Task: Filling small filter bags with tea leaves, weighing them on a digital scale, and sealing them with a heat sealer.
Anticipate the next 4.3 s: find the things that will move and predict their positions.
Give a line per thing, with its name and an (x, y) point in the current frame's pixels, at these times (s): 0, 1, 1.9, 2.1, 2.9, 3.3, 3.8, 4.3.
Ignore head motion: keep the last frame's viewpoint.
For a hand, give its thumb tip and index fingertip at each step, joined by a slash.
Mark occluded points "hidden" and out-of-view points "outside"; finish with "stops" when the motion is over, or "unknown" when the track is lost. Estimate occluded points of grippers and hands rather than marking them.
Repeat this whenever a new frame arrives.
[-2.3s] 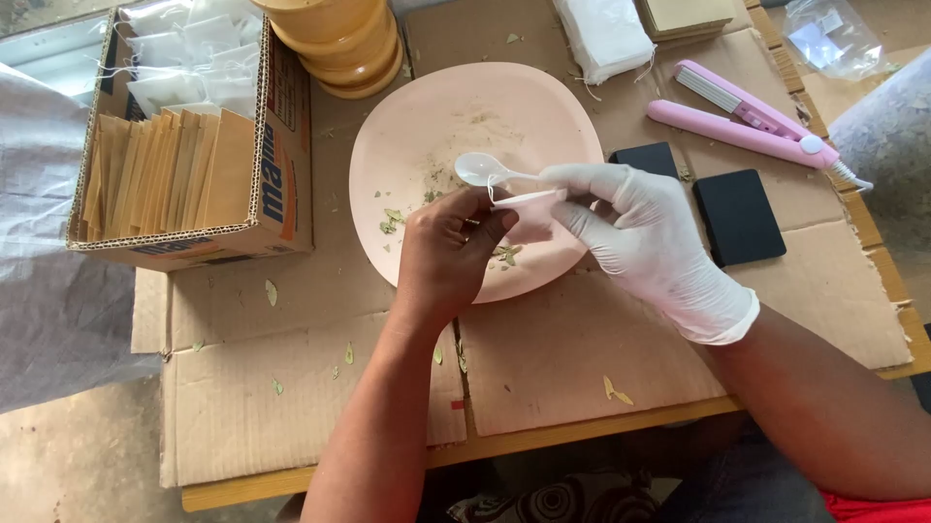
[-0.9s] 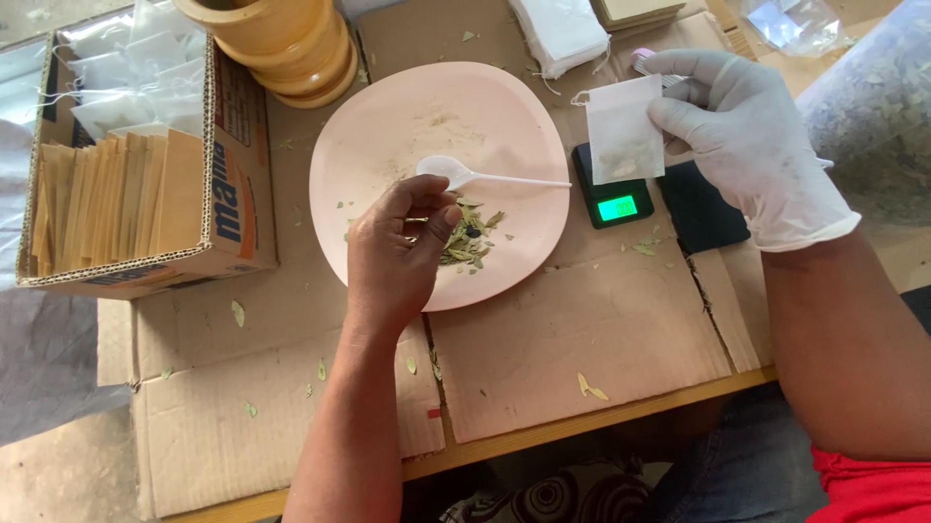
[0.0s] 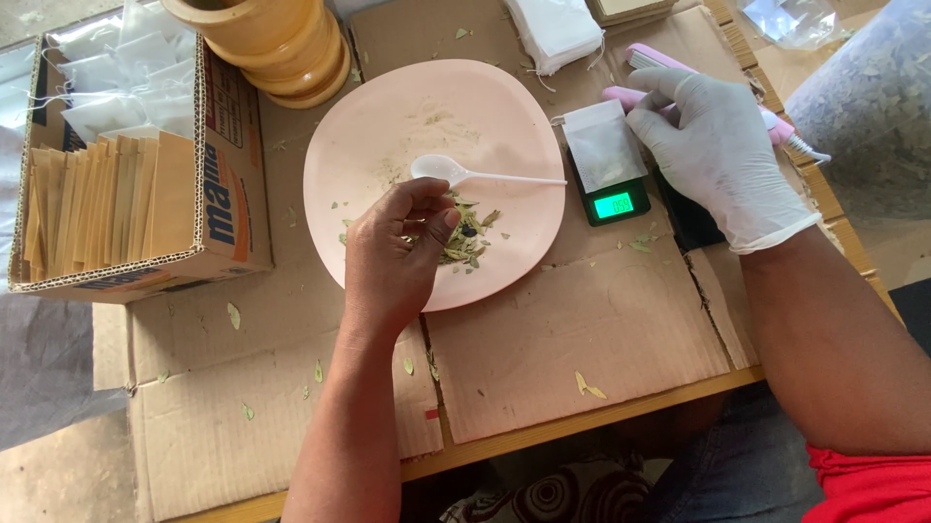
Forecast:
right hand: (646, 109)/(621, 78) (664, 73)/(633, 57) (653, 73)/(628, 57) (651, 71)/(629, 59) (627, 88)/(630, 55) (641, 112)/(620, 98) (629, 125)/(614, 99) (614, 100)/(617, 108)

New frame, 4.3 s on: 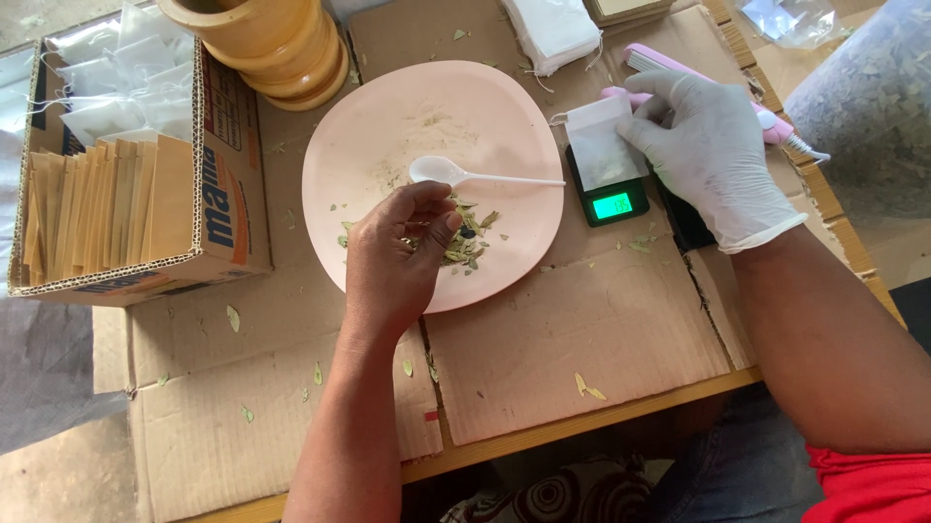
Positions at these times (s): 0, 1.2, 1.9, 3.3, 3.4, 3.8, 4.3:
white filter tea bag: (605, 142) (427, 207) (417, 206) (424, 210) (425, 207) (428, 208) (419, 199)
white plastic spoon: (473, 177) (473, 177) (483, 135) (479, 177) (482, 174) (483, 184) (474, 178)
left hand: (455, 218)/(450, 195) (418, 205)/(413, 199) (396, 207)/(405, 193) (394, 231)/(403, 167) (397, 234)/(400, 167) (402, 216)/(403, 166) (394, 207)/(388, 164)
right hand: (612, 100)/(615, 108) (518, 204)/(504, 177) (567, 116)/(541, 108) (568, 154)/(516, 146) (571, 149)/(519, 143) (542, 171)/(514, 162) (537, 153)/(511, 151)

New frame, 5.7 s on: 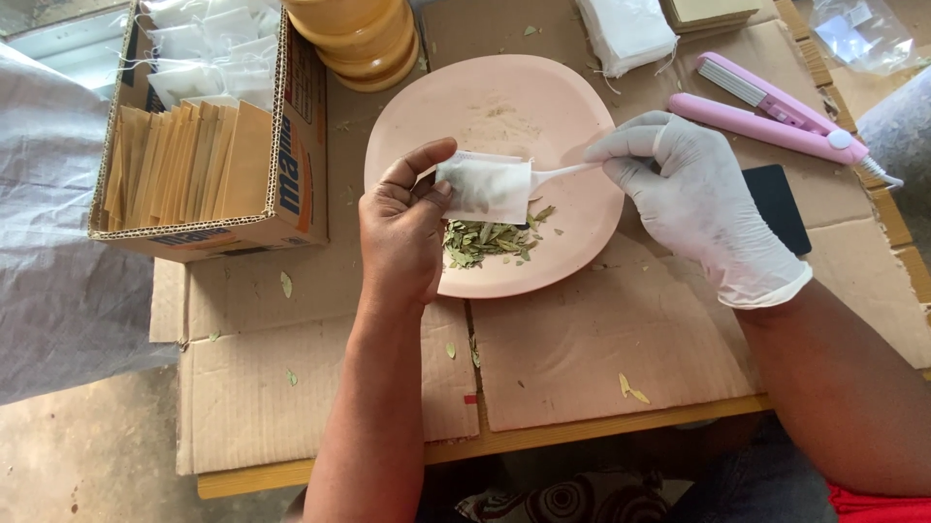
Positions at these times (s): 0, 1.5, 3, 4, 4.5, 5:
white filter tea bag: (484, 189) (468, 188) (516, 160) (546, 182) (545, 193) (548, 205)
white plastic spoon: (543, 176) (535, 182) hidden (560, 165) stops
left hand: (447, 188)/(451, 148) (427, 178)/(423, 144) (464, 190)/(453, 161) (517, 190)/(519, 197) (526, 203)/(526, 184) (530, 217)/(531, 184)
right hand: (601, 160)/(579, 158) (592, 168)/(571, 164) (545, 200)/(535, 183) (579, 174)/(565, 167) (575, 189)/(554, 186) (573, 199)/(550, 200)

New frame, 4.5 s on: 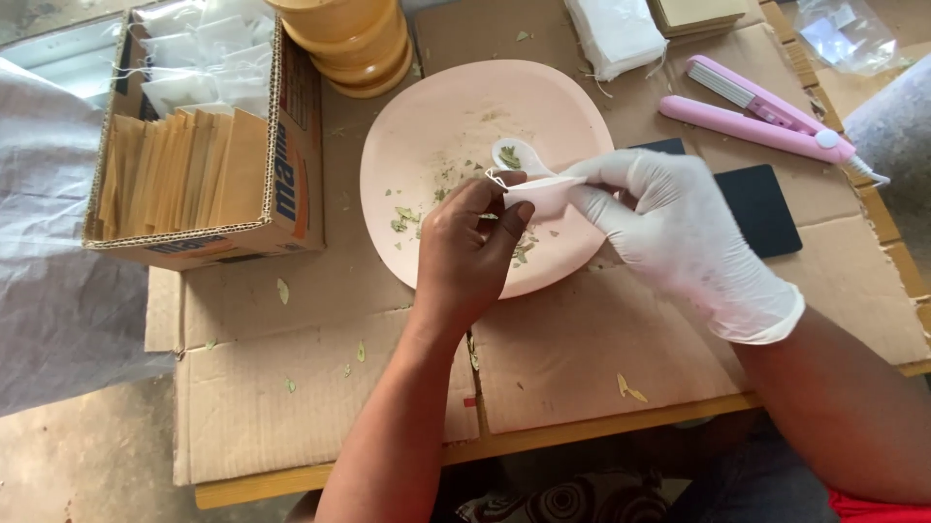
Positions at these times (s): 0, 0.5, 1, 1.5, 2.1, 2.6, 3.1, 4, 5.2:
white filter tea bag: (541, 196) (544, 208) (675, 129) (683, 148) (666, 155) stops
pale pink plate: (487, 177) (487, 177) (487, 177) (487, 177) (487, 177) (487, 177) (488, 179) (464, 167) (465, 167)
left hand: (523, 207)/(523, 188) (527, 220)/(527, 188) (527, 219)/(526, 185) (526, 221)/(527, 188) (527, 221)/(529, 188) (528, 222)/(532, 193) (566, 277)/(545, 265) (536, 269)/(508, 258) (537, 267)/(512, 259)
right hand: (571, 193)/(551, 190) (569, 202)/(547, 204) (711, 106)/(700, 105) (710, 126)/(696, 126) (676, 108)/(686, 122) (685, 105)/(694, 95) (711, 101)/(691, 96) (693, 106)/(692, 96) (697, 106)/(690, 95)

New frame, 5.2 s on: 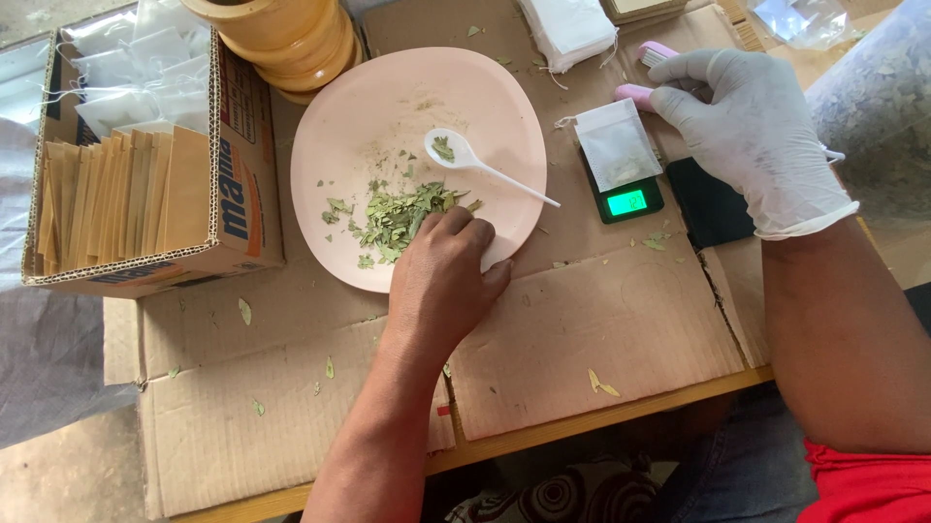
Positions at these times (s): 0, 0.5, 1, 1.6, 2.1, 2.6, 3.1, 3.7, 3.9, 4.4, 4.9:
white filter tea bag: (615, 144) (615, 144) (615, 144) (615, 144) (615, 144) (615, 144) (615, 144) (615, 144) (615, 144) (616, 148) (467, 207)
left hand: (500, 266)/(474, 260) (511, 267)/(489, 262) (524, 268)/(499, 266) (511, 242)/(492, 228) (525, 268)/(500, 263) (519, 273)/(491, 267) (514, 270)/(486, 265) (531, 261)/(494, 259) (513, 231)/(485, 221) (488, 218)/(480, 218) (442, 243)/(433, 162)
right hand: (641, 93)/(634, 82) (621, 93)/(626, 96) (621, 94)/(627, 98) (622, 94)/(632, 94) (622, 97)/(628, 101) (621, 94)/(630, 100) (624, 93)/(630, 101) (620, 95)/(628, 104) (656, 111)/(627, 105) (636, 113)/(623, 85) (504, 169)/(493, 106)

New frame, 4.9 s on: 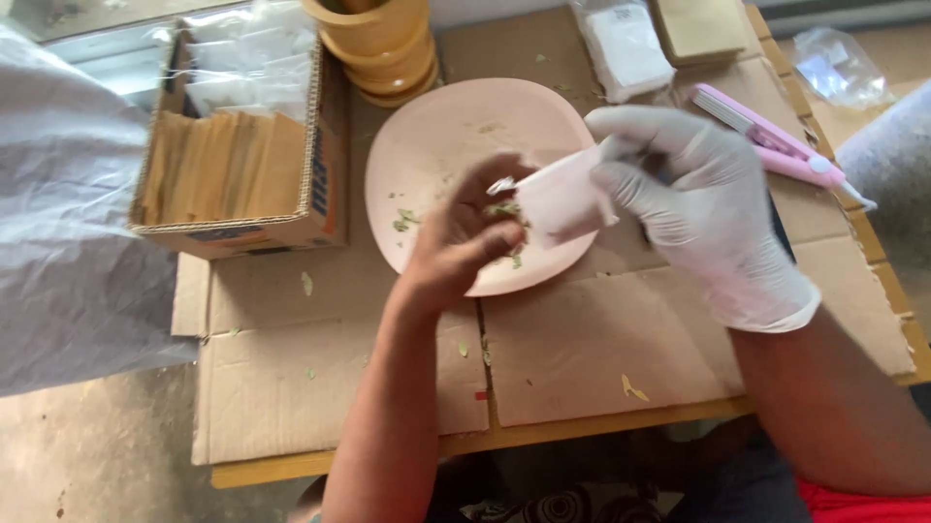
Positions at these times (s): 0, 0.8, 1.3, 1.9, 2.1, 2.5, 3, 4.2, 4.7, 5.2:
white filter tea bag: (561, 198) (477, 201) (503, 210) (495, 194) (491, 192) (482, 185) (479, 182) (472, 185) (471, 185) (480, 188)
pink heat sealer: (768, 145) (768, 145) (768, 145) (768, 145) (768, 145) (768, 145) (764, 132) (797, 132) (792, 133) (785, 93)
left hand: (518, 233)/(514, 163) (483, 213)/(483, 158) (486, 209)/(489, 194) (495, 192)/(490, 184) (488, 187)/(481, 180) (473, 181)/(471, 171) (469, 179)/(466, 172) (466, 183)/(454, 177) (464, 186)/(455, 176) (473, 185)/(467, 179)
right hand: (588, 172)/(585, 119) (501, 175)/(485, 179) (541, 190)/(504, 169) (513, 174)/(516, 136) (528, 164)/(532, 126) (677, 97)/(659, 62) (738, 143)/(782, 157) (737, 164)/(763, 139) (732, 164)/(761, 142) (685, 146)/(667, 90)

